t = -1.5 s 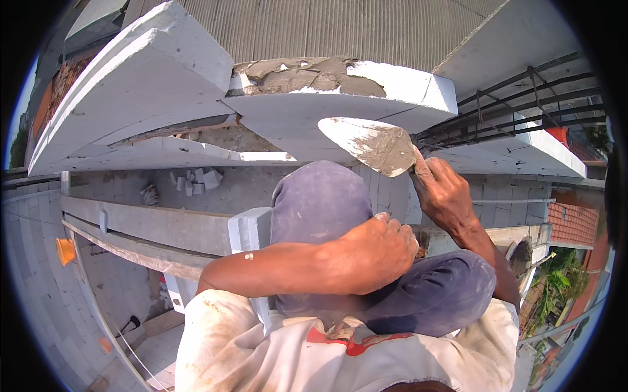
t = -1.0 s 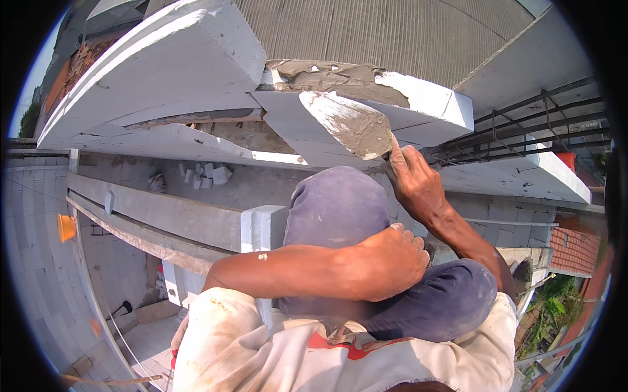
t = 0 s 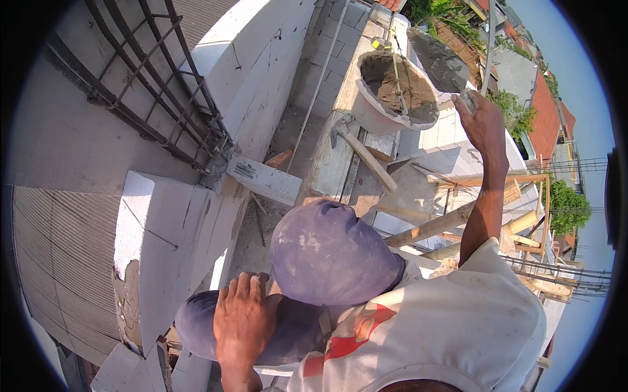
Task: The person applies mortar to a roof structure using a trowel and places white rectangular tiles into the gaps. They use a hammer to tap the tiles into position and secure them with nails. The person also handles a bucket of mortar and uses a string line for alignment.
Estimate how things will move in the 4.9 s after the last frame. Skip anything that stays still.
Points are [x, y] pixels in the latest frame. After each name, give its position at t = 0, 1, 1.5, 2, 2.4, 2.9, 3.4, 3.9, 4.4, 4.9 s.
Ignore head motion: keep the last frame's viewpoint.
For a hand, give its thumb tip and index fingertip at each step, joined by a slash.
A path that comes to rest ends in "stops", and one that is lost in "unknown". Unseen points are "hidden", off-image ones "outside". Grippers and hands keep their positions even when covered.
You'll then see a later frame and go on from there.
pointed metal trowel with wooden handle: [442, 67] [395, 100] [431, 90] [287, 125] [123, 198] [168, 159] [154, 202] [126, 207] [168, 233] [422, 55]
left hand: [275, 296]/[259, 282] [261, 288]/[252, 268] [271, 285]/[255, 265] [267, 291]/[256, 274] [274, 288]/[261, 277] [271, 295]/[261, 279] [270, 292]/[257, 281] [270, 292]/[258, 277] [267, 296]/[257, 280] [268, 292]/[252, 278]
right hand: [454, 100]/[466, 101] [415, 107]/[421, 114] [433, 111]/[437, 121] [331, 142]/[331, 155] [179, 174]/[156, 166] [235, 138]/[198, 129] [218, 190]/[188, 185] [191, 196]/[164, 190] [218, 203]/[182, 205] [407, 99]/[413, 97]

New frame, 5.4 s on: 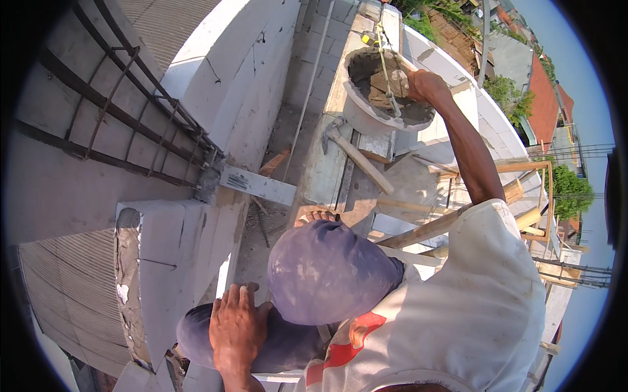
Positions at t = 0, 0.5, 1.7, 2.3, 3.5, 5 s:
pointed metal trowel with wooden handle: [397, 73] [382, 93] [147, 263] [160, 364] [166, 386] hidden
white grooved rectangular block: [248, 373] [248, 373] [248, 373] [248, 373] [248, 373] [281, 366]
left hand: [265, 307]/[250, 289] [262, 302]/[249, 283] [314, 336]/[296, 318] [332, 367]/[307, 354] [337, 360]/[309, 346] [310, 353]/[288, 381]
right hand: [411, 87]/[414, 84] [404, 101]/[411, 101] [201, 258]/[207, 256] [203, 384]/[200, 374] outside/[191, 391] [355, 95]/[355, 93]

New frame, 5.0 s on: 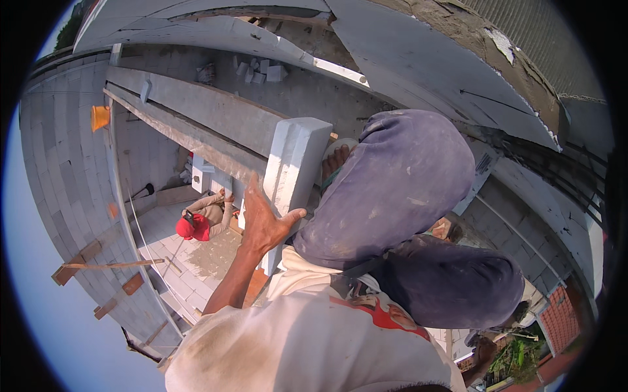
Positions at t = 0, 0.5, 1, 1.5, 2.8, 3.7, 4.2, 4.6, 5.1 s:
white grooved rectangular block: [292, 181] [276, 172] [286, 71] [368, 41] [371, 89] [518, 4] [502, 3] [508, 9] [521, 30]
left hand: [302, 212]/[254, 175] [277, 217]/[245, 184] [264, 169]/[217, 111] [302, 209]/[294, 128] [378, 107]/[424, 74] [490, 44]/[495, 71] [452, 28]/[474, 52] [442, 21]/[472, 44] [441, 6]/[452, 36]
right hand: [512, 297]/[513, 297] [506, 285]/[506, 281] [376, 165]/[361, 108] [405, 151]/[413, 105] [414, 300]/[468, 365] unknown

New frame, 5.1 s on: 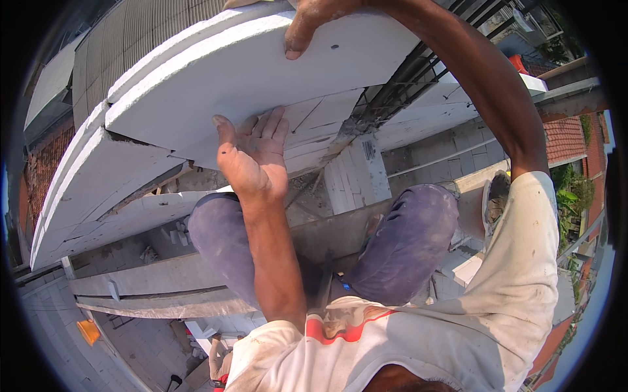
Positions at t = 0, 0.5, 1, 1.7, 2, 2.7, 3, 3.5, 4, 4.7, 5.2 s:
white grooved rectangular block: [250, 78] [273, 56] [246, 74] [233, 74] [226, 80] [222, 94] [261, 75] [251, 79] [262, 65] [253, 67] [253, 67]
claw hammer with wooden handle: hidden [459, 207] [468, 184] [478, 150] [139, 57] [188, 38] [368, 128] [310, 132] [321, 125] [437, 187] [466, 254]
left hand: [210, 120]/[244, 115] [243, 122]/[215, 112] [119, 146]/[99, 93] [126, 149]/[107, 94] [128, 145]/[110, 91] [119, 148]/[108, 90] [183, 118]/[162, 38] [211, 83]/[187, 34] [217, 104]/[198, 37] [206, 181]/[189, 99] [202, 154]/[195, 83]
right hand: [289, 56]/[233, 21] [448, 120]/[458, 98] [446, 213]/[451, 211] [470, 164]/[461, 154] [341, 51]/outside [279, 62]/[269, 0] [367, 147]/[375, 123] [323, 141]/[330, 120] [339, 140]/[343, 118] [428, 224]/[444, 217] [448, 288]/[461, 289]

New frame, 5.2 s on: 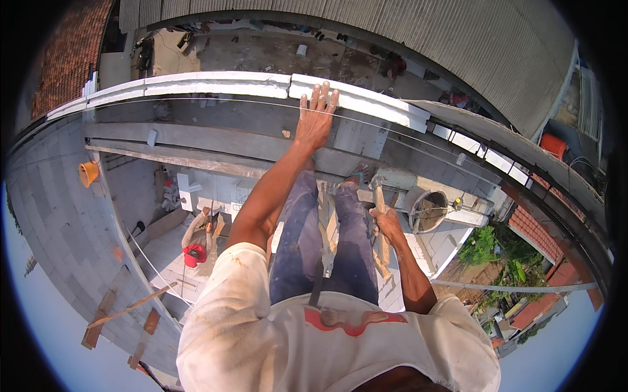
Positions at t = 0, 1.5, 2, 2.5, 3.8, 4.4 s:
claw hammer with wooden handle: [381, 202] [350, 160] [305, 127] [304, 118] [347, 131] [349, 123]
left hand: [322, 119]/[336, 92] [255, 97]/[266, 64] [260, 89]/[270, 68] [262, 89]/[271, 68] [297, 98]/[304, 72] [297, 98]/[304, 73]
right hand: [372, 210]/[376, 215] [355, 179]/[360, 160] [333, 135]/[309, 120] [332, 124]/[309, 112] [345, 148]/[352, 149] [351, 133]/[356, 145]

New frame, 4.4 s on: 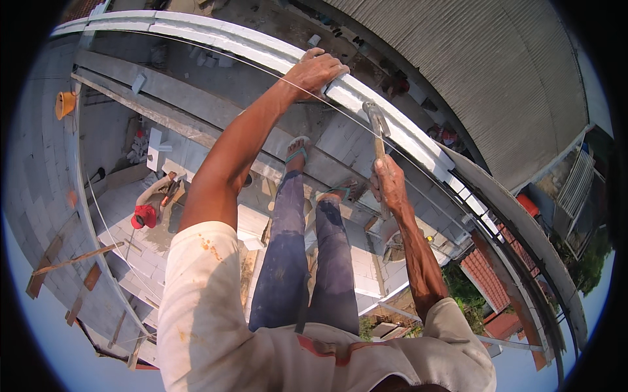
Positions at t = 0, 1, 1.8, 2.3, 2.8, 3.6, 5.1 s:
claw hammer with wooden handle: [379, 145] [388, 212] [404, 202] [417, 186] [423, 186] [372, 241] [395, 273]
left hand: [325, 93]/[346, 69] [379, 136]/[404, 110] [374, 131]/[403, 112] [373, 128]/[404, 111] [372, 130]/[403, 112] [376, 134]/[404, 107] [388, 246]/[370, 242]
right hand: [379, 159]/[376, 171] [391, 207]/[384, 206] [398, 204]/[402, 196] [404, 207]/[427, 189] [407, 205]/[431, 188] [358, 257]/[362, 252] [384, 285]/[378, 282]

